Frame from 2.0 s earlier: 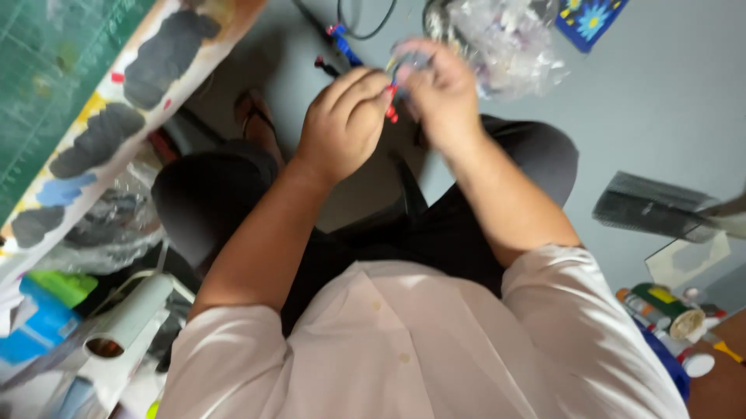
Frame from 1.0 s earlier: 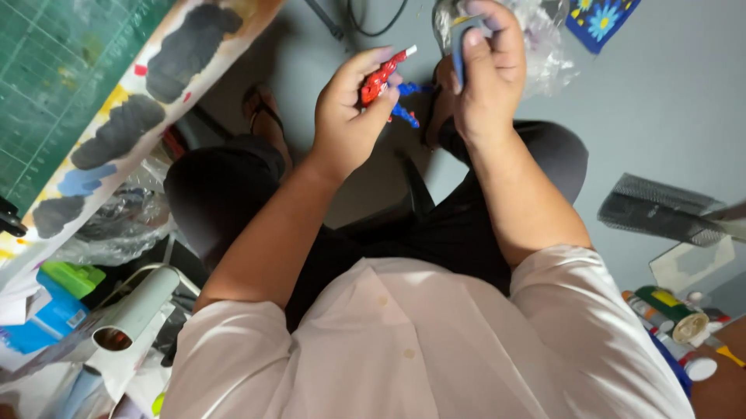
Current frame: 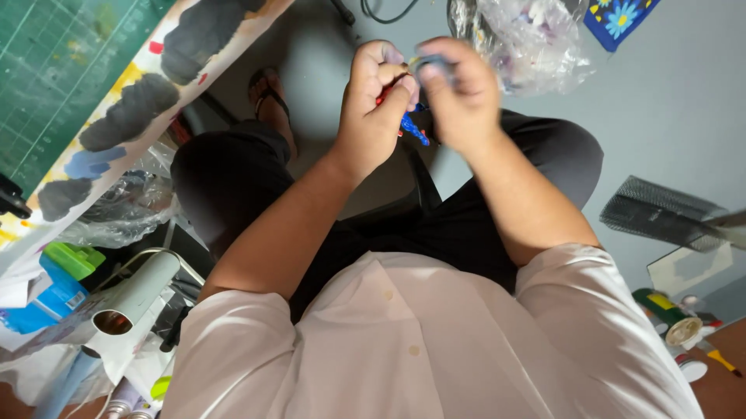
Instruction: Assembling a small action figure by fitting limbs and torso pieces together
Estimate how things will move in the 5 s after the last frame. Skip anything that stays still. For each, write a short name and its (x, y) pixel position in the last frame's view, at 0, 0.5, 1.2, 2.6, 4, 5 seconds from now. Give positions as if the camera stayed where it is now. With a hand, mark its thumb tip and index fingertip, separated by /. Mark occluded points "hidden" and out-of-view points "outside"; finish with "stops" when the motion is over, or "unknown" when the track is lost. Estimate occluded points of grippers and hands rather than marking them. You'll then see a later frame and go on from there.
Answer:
red and blue action figure: (403, 116) (405, 119) (396, 108) (387, 130) (377, 138) (373, 135)
blue-grey sanding sponge: (427, 64) (424, 61) (424, 61) (453, 55) (411, 121) (413, 121)
left hand: (408, 83)/(397, 68) (408, 81)/(400, 69) (409, 85)/(402, 73) (400, 89)/(399, 77) (392, 111)/(396, 94) (391, 102)/(386, 87)
right hand: (428, 68)/(424, 50) (428, 62)/(425, 47) (423, 63)/(421, 49) (467, 55)/(467, 47) (429, 124)/(419, 126) (441, 127)/(421, 124)

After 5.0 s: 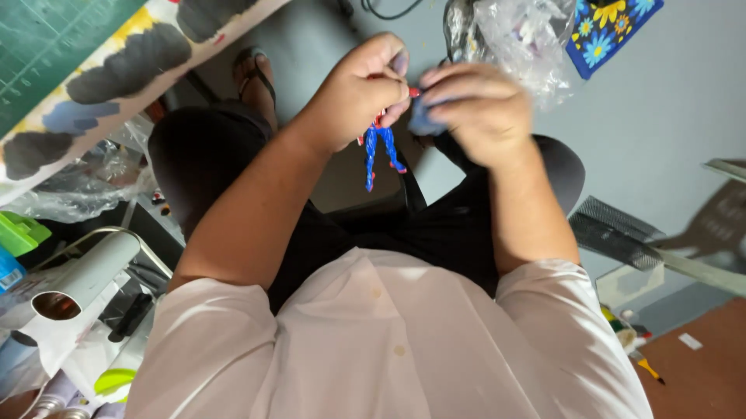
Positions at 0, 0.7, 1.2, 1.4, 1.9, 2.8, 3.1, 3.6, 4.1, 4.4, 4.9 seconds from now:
red and blue action figure: (378, 126) (379, 129) (383, 129) (381, 132) (383, 128) (410, 111) (413, 111) (398, 98) (407, 122) (404, 122) (398, 123)
blue-grey sanding sponge: (424, 115) (442, 93) (473, 67) (430, 103) (437, 95) (463, 93) (457, 85) (470, 72) (440, 83) (460, 74) (450, 68)
left hand: (400, 94)/(397, 79) (395, 99)/(395, 82) (393, 103)/(396, 86) (397, 105)/(394, 87) (394, 101)/(395, 83) (419, 104)/(425, 100) (420, 104)/(428, 100) (413, 90)/(412, 84) (415, 91)/(427, 63) (410, 86)/(414, 64) (409, 83)/(411, 62)
right hand: (453, 124)/(430, 119) (463, 100)/(451, 94) (492, 76)/(484, 76) (449, 112)/(436, 107) (455, 104)/(442, 97) (472, 95)/(453, 78) (451, 96)/(442, 92) (475, 72)/(474, 56) (446, 82)/(450, 59) (472, 63)/(472, 48) (457, 59)/(451, 45)

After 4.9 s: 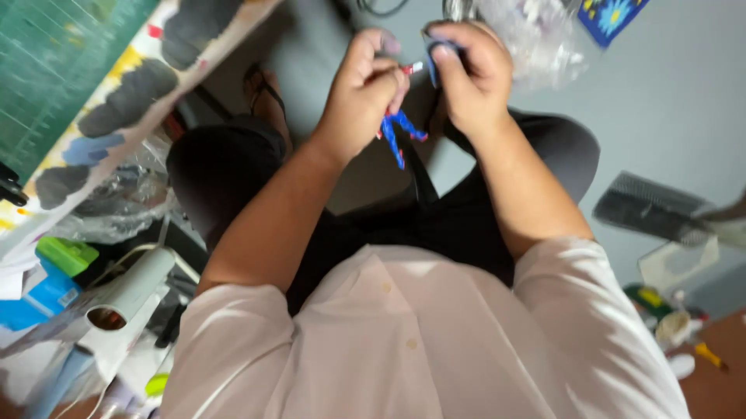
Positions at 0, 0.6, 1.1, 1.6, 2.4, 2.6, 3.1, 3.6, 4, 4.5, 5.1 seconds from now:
red and blue action figure: (390, 116) (395, 60) (406, 45) (411, 58) (425, 106) (399, 43) (411, 49) (418, 69) (414, 65) (411, 76) (414, 77)
blue-grey sanding sponge: (436, 56) (456, 19) (475, 2) (472, 4) (466, 21) (508, 23) (462, 50) (448, 74) (467, 46) (437, 53) (438, 52)
left hand: (397, 75)/(397, 54) (380, 24)/outside (398, 57)/(405, 22) (405, 72)/(414, 46) (426, 110)/(414, 117) (398, 47)/(394, 30) (378, 28)/(387, 3) (427, 80)/(421, 56) (413, 81)/(417, 56) (423, 85)/(417, 65) (428, 89)/(417, 72)
right hand: (441, 46)/(435, 32) (459, 14)/(458, 2) (476, 4)/outside (471, 4)/outside (455, 18)/(451, 8) (497, 15)/(495, 6) (434, 54)/(436, 49) (435, 59)/(438, 62) (473, 29)/(463, 25) (441, 59)/(445, 26) (442, 57)/(443, 26)

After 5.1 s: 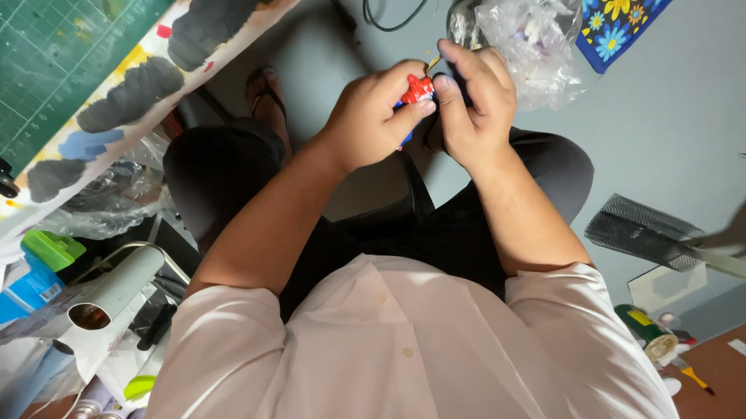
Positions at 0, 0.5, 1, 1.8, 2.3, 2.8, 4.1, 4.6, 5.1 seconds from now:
blue-grey sanding sponge: (439, 70) (454, 63) (451, 68) (445, 74) (451, 71) (450, 71) (432, 81) (433, 66) (448, 62)
left hand: (429, 105)/(419, 88) (422, 101)/(429, 78) (425, 103)/(426, 85) (420, 103)/(420, 79) (421, 102)/(423, 79) (431, 105)/(428, 86) (425, 107)/(432, 82) (424, 100)/(427, 79) (429, 105)/(435, 76)
right hand: (444, 75)/(446, 45) (459, 71)/(466, 42) (445, 68)/(448, 45) (439, 74)/(434, 56) (442, 69)/(440, 53) (444, 67)/(440, 54) (441, 76)/(432, 61) (441, 72)/(433, 59) (451, 55)/(443, 42)

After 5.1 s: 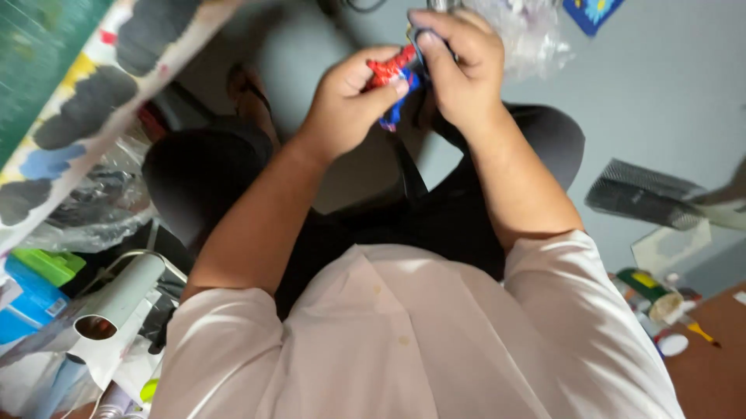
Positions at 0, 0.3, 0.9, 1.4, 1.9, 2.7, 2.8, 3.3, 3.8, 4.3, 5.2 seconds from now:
red and blue action figure: (394, 76) (388, 80) (393, 81) (391, 72) (395, 76) (387, 87) (388, 86) (387, 77) (375, 72) (380, 67) (371, 79)
blue-grey sanding sponge: (420, 40) (417, 57) (423, 48) (421, 43) (433, 49) (414, 50) (416, 47) outside (406, 59) (407, 46) (396, 63)
left hand: (405, 87)/(408, 55) (401, 84)/(407, 61) (402, 88)/(410, 56) (407, 80)/(412, 65) (404, 82)/(405, 77) (405, 88)/(408, 93) (403, 86)/(412, 90) (394, 72)/(407, 66) (388, 71)/(393, 71) (379, 70)/(395, 59) (391, 82)/(409, 63)
right hand: (422, 32)/(412, 19) (409, 53)/(401, 37) (414, 42)/(406, 29) (422, 35)/(415, 22) (438, 34)/(433, 16) (417, 43)/(412, 24) (420, 37)/(418, 16) (465, 6)/outside (428, 57)/(421, 70) (426, 51)/(425, 67) (415, 56)/(403, 40)

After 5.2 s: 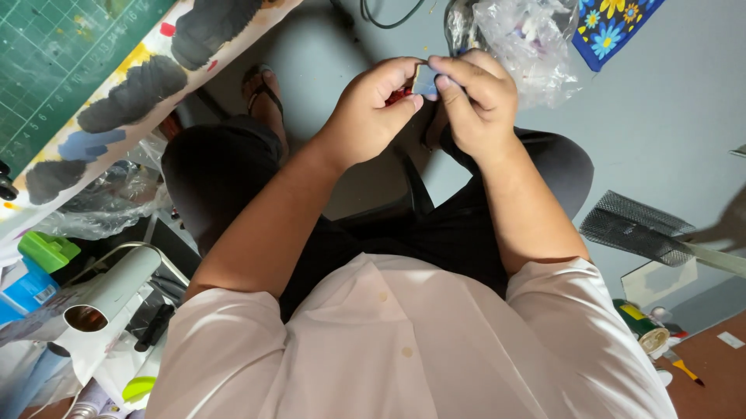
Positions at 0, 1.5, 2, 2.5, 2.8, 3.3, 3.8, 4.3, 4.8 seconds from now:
red and blue action figure: (400, 94) (406, 84) (407, 80) (411, 83) (405, 98) (418, 85) (412, 96) (414, 87) (419, 90)
blue-grey sanding sponge: (425, 80) (438, 73) (478, 47) (461, 54) (425, 79) (470, 54) (448, 68) (453, 61) (472, 54)
left hand: (419, 98)/(438, 82) (413, 96)/(425, 46) (408, 91)/(417, 38) (410, 91)/(427, 73) (413, 99)/(428, 82) (411, 94)/(428, 77) (412, 94)/(430, 80) (407, 94)/(426, 76) (413, 98)/(431, 85)
right hand: (444, 75)/(434, 60) (431, 67)/(436, 61) (478, 40)/(479, 40) (466, 44)/(470, 38) (424, 69)/(428, 65) (472, 43)/(479, 46) (445, 60)/(449, 56) (456, 48)/(457, 52) (468, 41)/(476, 40)

